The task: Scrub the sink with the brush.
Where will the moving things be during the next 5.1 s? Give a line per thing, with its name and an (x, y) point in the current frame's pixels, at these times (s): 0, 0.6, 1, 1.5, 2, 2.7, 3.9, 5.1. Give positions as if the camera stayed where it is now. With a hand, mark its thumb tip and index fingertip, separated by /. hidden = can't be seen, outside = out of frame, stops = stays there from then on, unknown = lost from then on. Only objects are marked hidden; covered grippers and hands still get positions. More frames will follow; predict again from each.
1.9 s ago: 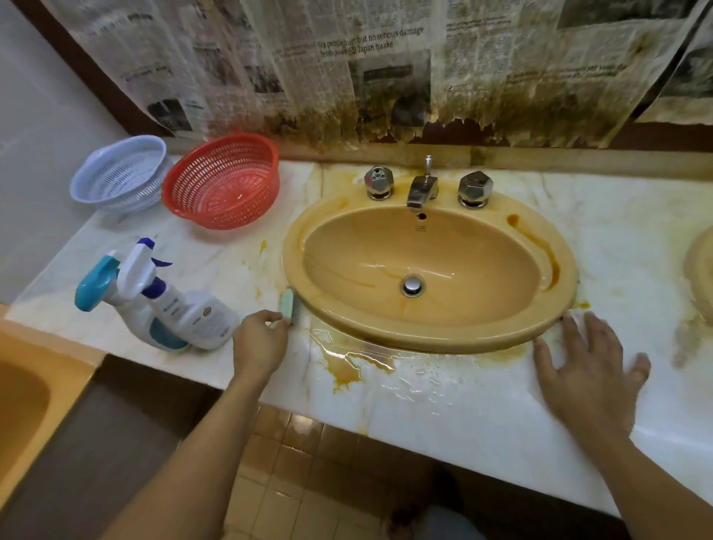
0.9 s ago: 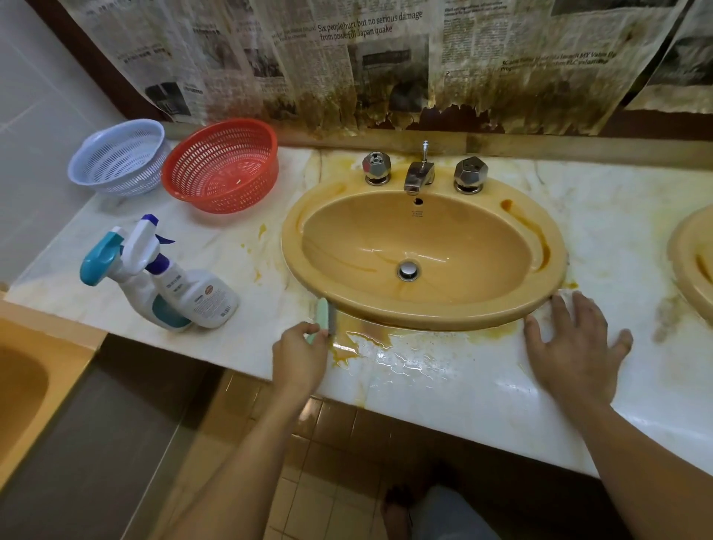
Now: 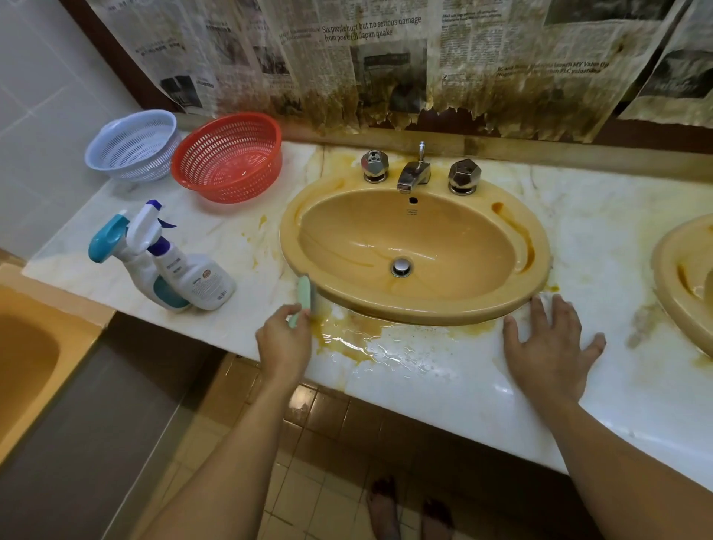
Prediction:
light green scrub brush: (303, 299) (322, 277) (316, 267) (292, 242) (335, 280) (360, 296) (324, 317) (346, 276)
left hand: (301, 310)/(299, 307) (314, 286)/(313, 280) (303, 274)/(306, 272) (282, 243)/(280, 248) (327, 292)/(323, 286) (354, 307)/(351, 299) (328, 326)/(329, 325) (313, 315)/(301, 257)
right hand: (516, 320)/(543, 303) (517, 318)/(543, 302) (517, 319)/(544, 303) (518, 317)/(544, 302) (521, 318)/(546, 304) (518, 318)/(545, 301) (519, 320)/(545, 304) (340, 283)/(334, 293)

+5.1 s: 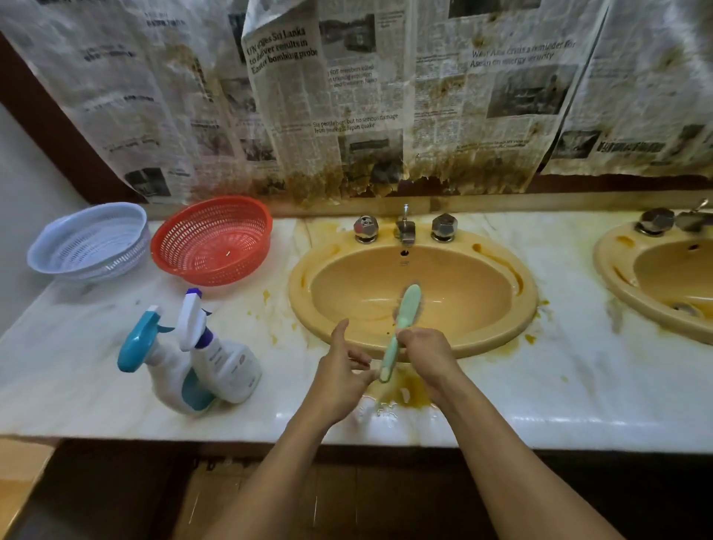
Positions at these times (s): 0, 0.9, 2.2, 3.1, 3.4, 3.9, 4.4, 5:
light green scrub brush: (402, 325) (468, 371) (424, 348) (430, 352) (493, 345) (489, 365) (526, 354) (474, 343)
left hand: (377, 371)/(348, 318) (334, 345)/(336, 323) (344, 344)/(342, 323) (343, 345)/(343, 325) (344, 345)/(343, 326) (356, 351)/(351, 327) (386, 356)/(383, 334) (385, 354)/(383, 331)
right hand: (399, 333)/(393, 344) (482, 379)/(478, 369) (437, 358)/(432, 362) (438, 365)/(438, 356) (503, 356)/(503, 350) (505, 373)/(500, 358) (542, 363)/(537, 351) (489, 352)/(482, 346)

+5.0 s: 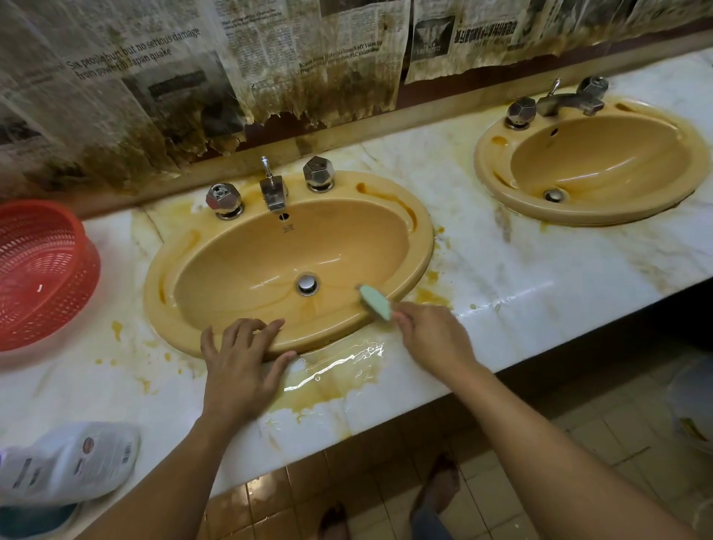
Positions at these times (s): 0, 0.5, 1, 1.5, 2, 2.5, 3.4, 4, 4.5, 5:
light green scrub brush: (380, 305) (372, 308) (372, 315) (396, 300) (430, 271) (425, 257) (443, 235) (443, 250) (441, 250) (443, 243)
left hand: (289, 352)/(279, 324) (289, 352)/(278, 328) (289, 352)/(277, 328) (251, 329)/(214, 317) (245, 330)/(212, 315) (241, 329)/(216, 314) (241, 329)/(222, 314) stops
right hand: (397, 312)/(389, 304) (394, 321)/(384, 301) (385, 325)/(381, 305) (412, 306)/(401, 289) (448, 277)/(435, 263) (442, 260)/(429, 250) (455, 244)/(450, 236) (447, 264)/(439, 255) (439, 264)/(431, 248) (444, 255)/(443, 246)

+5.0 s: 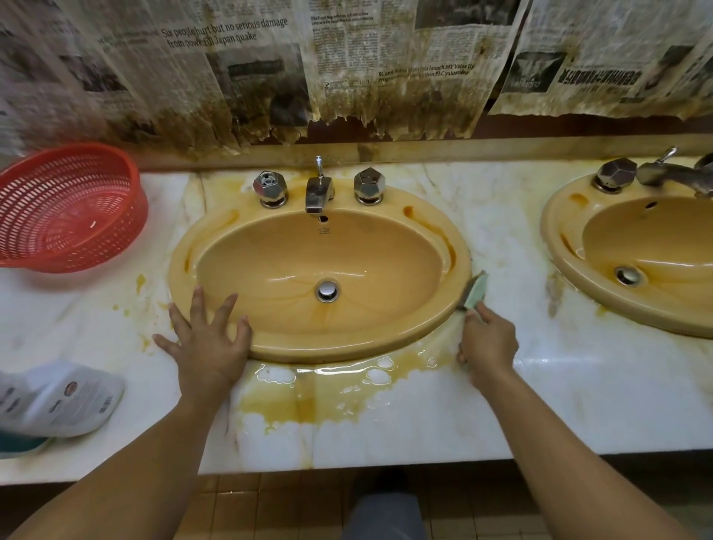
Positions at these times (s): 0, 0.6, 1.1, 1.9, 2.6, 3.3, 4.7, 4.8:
light green scrub brush: (475, 297) (480, 272) (454, 246) (454, 265) (445, 228) (479, 254) (400, 212) (416, 204)
left hand: (241, 321)/(234, 300) (240, 320)/(226, 294) (239, 321)/(220, 295) stops
right hand: (472, 311)/(475, 299) (494, 285)/(486, 276) (469, 260)/(459, 253) (467, 281)/(460, 274) (458, 243)/(451, 239) (494, 266)/(490, 258) (415, 210)/(406, 209) (426, 205)/(419, 201)

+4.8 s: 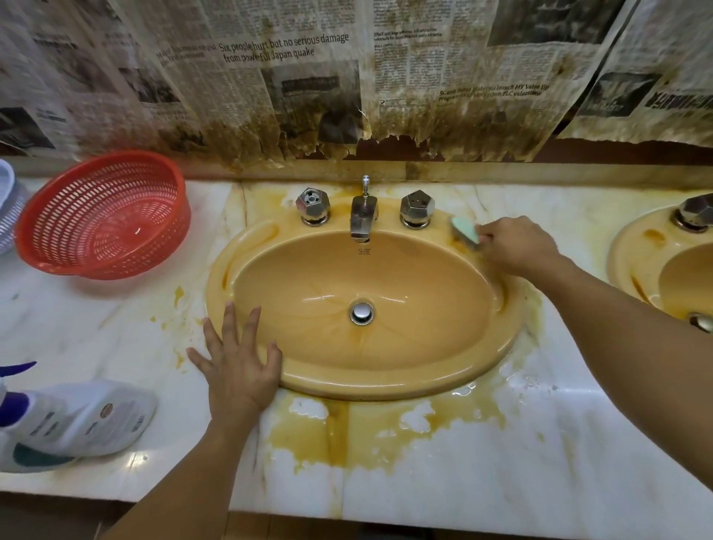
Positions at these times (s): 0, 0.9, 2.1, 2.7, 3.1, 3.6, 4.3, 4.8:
light green scrub brush: (468, 233) (512, 303) (452, 225) (426, 233) (430, 235) (426, 225) (423, 196) (425, 190)
right hand: (480, 235)/(471, 229) (527, 318)/(516, 309) (470, 227)/(459, 222) (441, 233)/(429, 222) (447, 239)/(434, 222) (445, 234)/(434, 217) (441, 197)/(432, 188) (443, 191)/(435, 185)

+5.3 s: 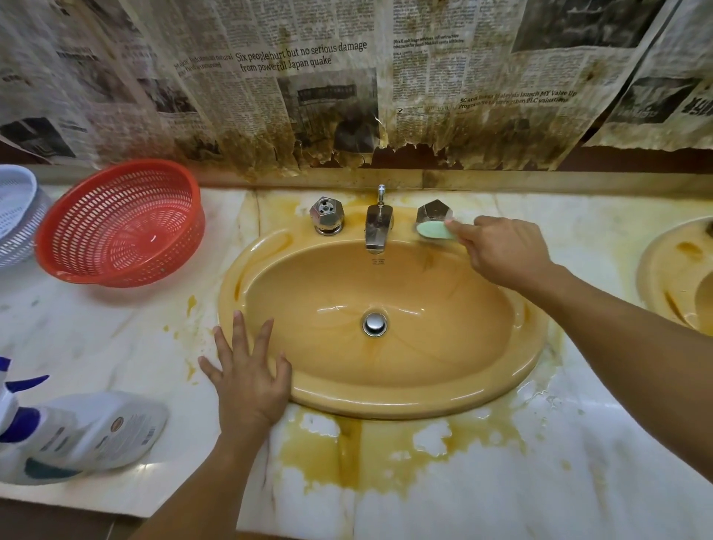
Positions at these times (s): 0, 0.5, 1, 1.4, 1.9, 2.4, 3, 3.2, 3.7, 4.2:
light green scrub brush: (439, 230) (421, 233) (458, 220) (459, 220) (456, 216) (464, 199) (444, 195) (453, 198) (462, 196) (436, 190)
right hand: (462, 234)/(445, 214) (440, 232)/(426, 219) (471, 231)/(469, 218) (469, 229)/(469, 218) (469, 228)/(468, 217) (484, 202)/(475, 196) (461, 198)/(453, 194) (474, 201)/(462, 198) (484, 193)/(471, 193) (455, 174)/(442, 178)

